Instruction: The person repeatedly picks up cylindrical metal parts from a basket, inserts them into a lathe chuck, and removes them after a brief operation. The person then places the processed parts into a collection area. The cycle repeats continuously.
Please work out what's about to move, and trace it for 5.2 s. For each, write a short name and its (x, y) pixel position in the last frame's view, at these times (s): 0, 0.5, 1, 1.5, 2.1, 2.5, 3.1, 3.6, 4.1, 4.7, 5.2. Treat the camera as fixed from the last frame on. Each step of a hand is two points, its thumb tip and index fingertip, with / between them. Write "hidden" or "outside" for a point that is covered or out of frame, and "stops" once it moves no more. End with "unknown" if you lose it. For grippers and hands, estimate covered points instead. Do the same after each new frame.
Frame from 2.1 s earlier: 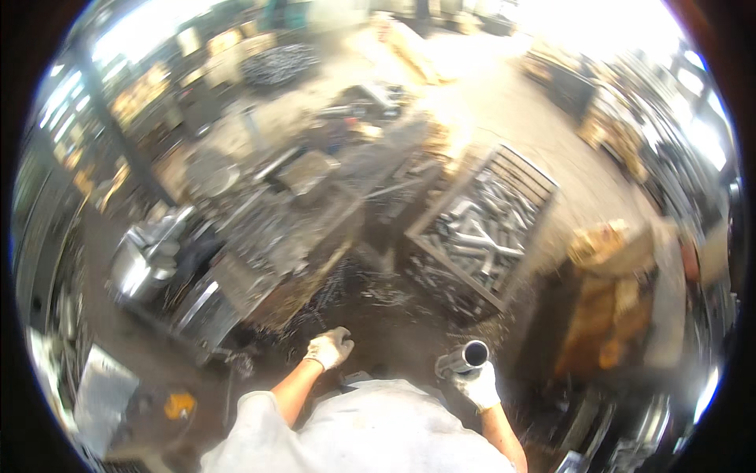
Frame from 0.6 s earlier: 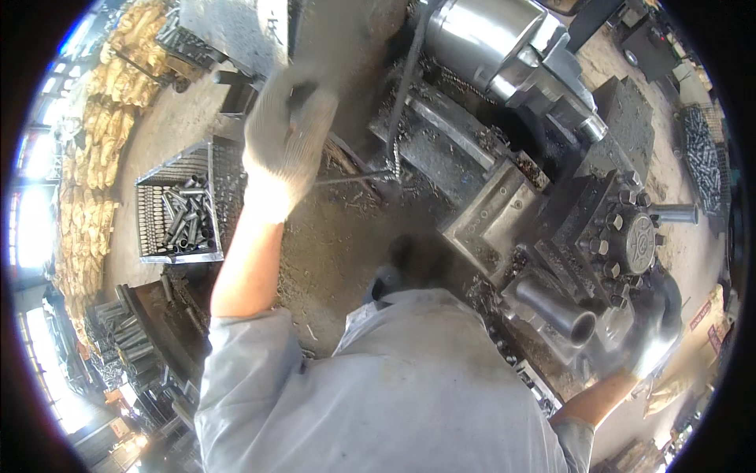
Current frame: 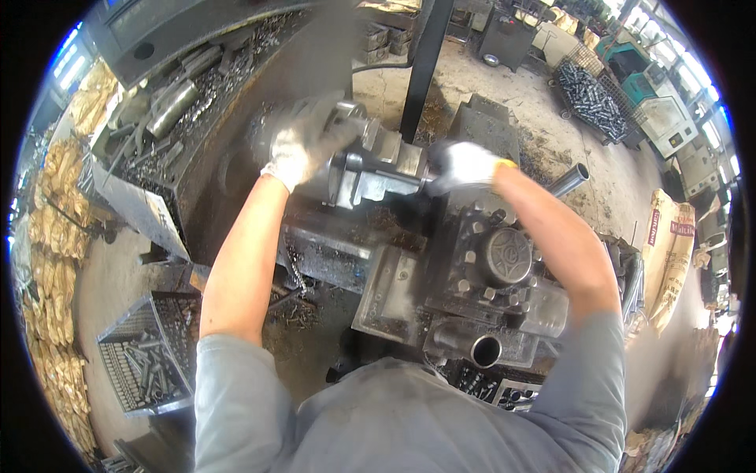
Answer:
flared steel tube: (467, 344) (467, 344) (467, 344) (467, 344) (467, 344) (391, 353) (382, 257) (437, 174) (421, 169) (427, 173) (427, 173)
flared steel tube: (419, 183) (444, 179) (680, 264) (385, 313) (543, 416) hidden hidden hidden hidden hidden hidden
steel split sleeve half: hidden (437, 186) (595, 243) (377, 321) (355, 326) (355, 350) (374, 265) (442, 181) (402, 177) hidden hidden
steel split sleeve half: hidden (439, 174) (608, 238) (394, 320) (396, 286) (396, 286) (397, 263) (444, 170) (406, 164) hidden hidden
left hand: (347, 135)/(339, 97) (338, 139)/(349, 92) (372, 155)/(380, 99) (391, 293)/(392, 286) (359, 295)/(383, 307) (355, 312)/(381, 326) (338, 255)/(374, 227) (259, 302)/(269, 296) (207, 292)/(218, 289) (219, 179)/(206, 149) (321, 136)/(311, 113)
right hand: (436, 190)/(437, 161) (460, 205)/(474, 193) (561, 260)/(581, 212) (374, 347)/(385, 334) (513, 413)/(533, 408) (399, 349)/(407, 323) (362, 289)/(396, 251) (460, 199)/(460, 173) (434, 189)/(431, 162) (490, 329)/(486, 304) (422, 351)/(416, 334)

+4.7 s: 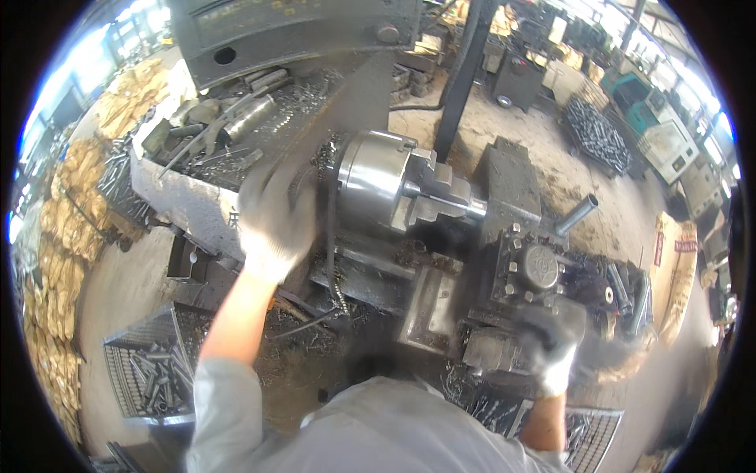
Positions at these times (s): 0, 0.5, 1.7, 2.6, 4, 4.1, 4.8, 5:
flared steel tube: hidden hidden hidden hidden (106, 380) (107, 401) hidden outside
steel tube with rusty bore: hidden hidden hidden hidden (119, 388) (122, 409) hidden hidden
left hand: (293, 195)/(285, 165) (389, 169)/(382, 148) outside (147, 396)/(135, 398) (134, 391)/(142, 399) (130, 420)/(128, 397) unknown
right hand: (527, 333)/(523, 311) (462, 363)/(457, 349) (262, 460)/(260, 454) (162, 381)/(158, 379) (118, 376)/(117, 378) (125, 402)/(122, 402) outside outside

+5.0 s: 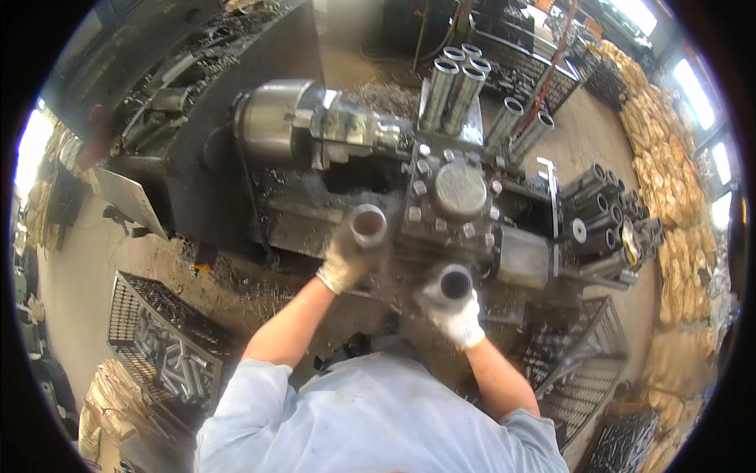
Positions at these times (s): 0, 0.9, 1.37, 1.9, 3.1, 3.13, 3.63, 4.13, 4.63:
flared steel tube: (387, 136) (387, 136) (395, 136) (411, 112) (458, 296) (451, 291) (442, 292) stops
flared steel tube: (449, 287) (443, 293) (443, 293) (443, 293) (381, 291) (371, 292) (285, 279) (284, 207) (396, 142)
steel split sleeve half: hidden hidden (395, 148) (428, 126) (362, 293) (353, 296) (283, 277) (303, 245) (398, 151)
steel split sleeve half: hidden hidden (397, 138) (433, 110) hidden hidden (356, 269) (324, 223) (400, 139)
left hand: (390, 241)/(384, 225) (304, 132)/(308, 89) (300, 120)/(294, 81) (325, 118)/(302, 81) (407, 309)/(400, 267) (390, 307)/(381, 266) (255, 247)/(298, 253) (255, 230)/(285, 196) (230, 291)/(238, 289)
right hand: (419, 298)/(434, 278) (399, 109)/(411, 112) (405, 163)/(403, 164) (454, 151)/(463, 111) (430, 302)/(444, 280) (428, 302)/(444, 282) (348, 282)/(360, 273) (314, 260)/(328, 203) (412, 163)/(416, 146)

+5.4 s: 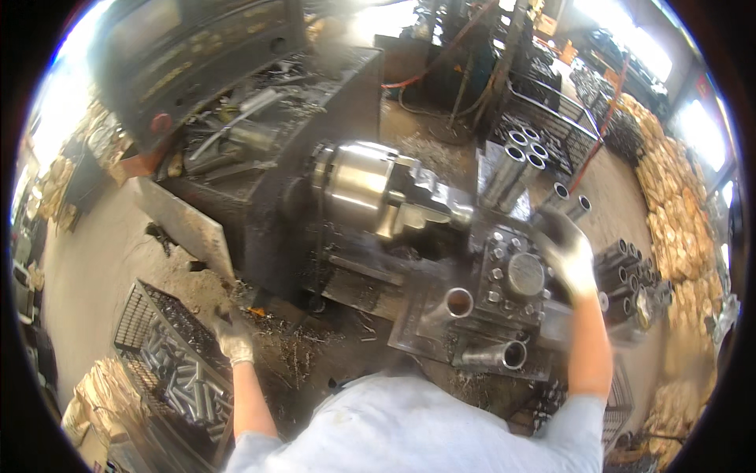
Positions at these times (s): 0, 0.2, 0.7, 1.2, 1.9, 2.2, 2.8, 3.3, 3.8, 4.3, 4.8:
flared steel tube: (496, 355) (496, 355) (496, 355) (455, 375) outside hidden hidden hidden hidden hidden hidden
left hand: (228, 301)/(221, 303) (213, 192)/(191, 168) (308, 272)/(303, 253) (336, 437)/(329, 428) outside outside outside unknown
right hand: (540, 242)/(544, 219) (576, 314)/(584, 301) (532, 386)/(540, 370) (443, 370)/(446, 360) outside outside unknown

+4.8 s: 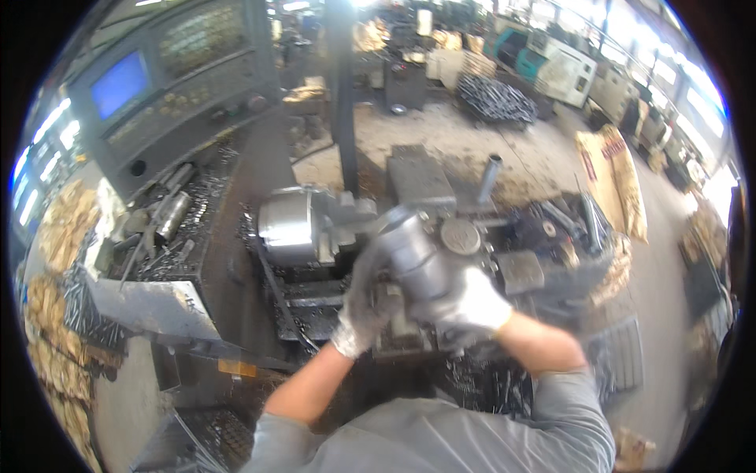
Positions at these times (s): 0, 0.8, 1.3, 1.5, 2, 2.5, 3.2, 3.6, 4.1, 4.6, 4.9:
flared steel tube: (419, 266) (603, 372) hidden hidden hidden hidden hidden hidden hidden hidden hidden
flared steel tube: (470, 319) (470, 319) (439, 346) (357, 349) (369, 257) (388, 218) (382, 218) (382, 218) (382, 218) hidden hidden
steel split sleeve half: (413, 279) (362, 352) (387, 369) (353, 351) (369, 276) (391, 225) hidden hidden hidden hidden hidden
steel split sleeve half: (430, 270) (397, 321) (397, 321) (400, 316) (384, 266) (390, 214) hidden hidden hidden hidden hidden
left hand: (403, 294)/(378, 245) (357, 323)/(376, 325) (376, 332)/(399, 341) (349, 321)/(364, 326) (341, 281)/(342, 254) (268, 378)/(273, 375) (234, 380)/(238, 380) (239, 191)/(221, 162) (325, 301)/(319, 289) outside outside
right hand: (416, 297)/(426, 257) (587, 380)/(588, 379) (426, 347)/(427, 318) (397, 339)/(406, 319) (373, 292)/(377, 256) (409, 236)/(403, 218) (407, 206)/(400, 183) (443, 323)/(433, 309) (409, 372)/(398, 362) outside/(311, 472) outside

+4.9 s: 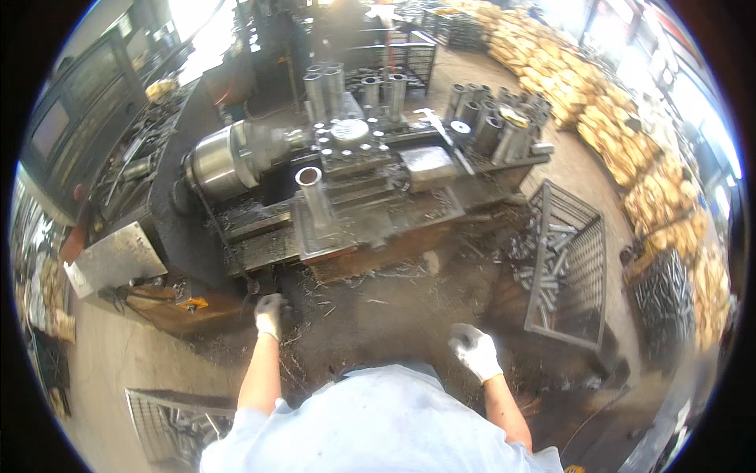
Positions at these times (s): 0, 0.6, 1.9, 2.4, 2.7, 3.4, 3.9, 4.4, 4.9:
flared steel tube: (295, 140) (295, 140) (292, 138) (310, 122) (283, 153) (364, 196) (360, 188) stops
steel tube with rusty bore: (314, 197) (314, 197) (314, 197) (314, 197) (314, 197) (314, 197) (266, 220) (271, 191) (311, 138)
steel split sleeve half: hidden hidden hidden (313, 134) (311, 178) (297, 253) (258, 230) (275, 207) (312, 145)
steel split sleeve half: hidden hidden hidden (310, 127) (318, 165) (313, 235) (319, 239) (284, 196) (310, 137)
left hand: (276, 296)/(280, 298) (186, 325)/(193, 324) (223, 131)/(216, 129) (231, 136)/(215, 130) (265, 190)/(254, 171) (295, 236)/(294, 230) (235, 213)/(254, 208) (248, 200)/(283, 188) (270, 259)/(272, 258)
right hand: (453, 341)/(456, 328) (433, 207)/(429, 196) (303, 158)/(302, 149) (335, 131)/(333, 117) (314, 188)/(319, 183) (359, 230)/(360, 222) (320, 256)/(322, 246) (272, 221)/(283, 204) (328, 143)/(321, 135)

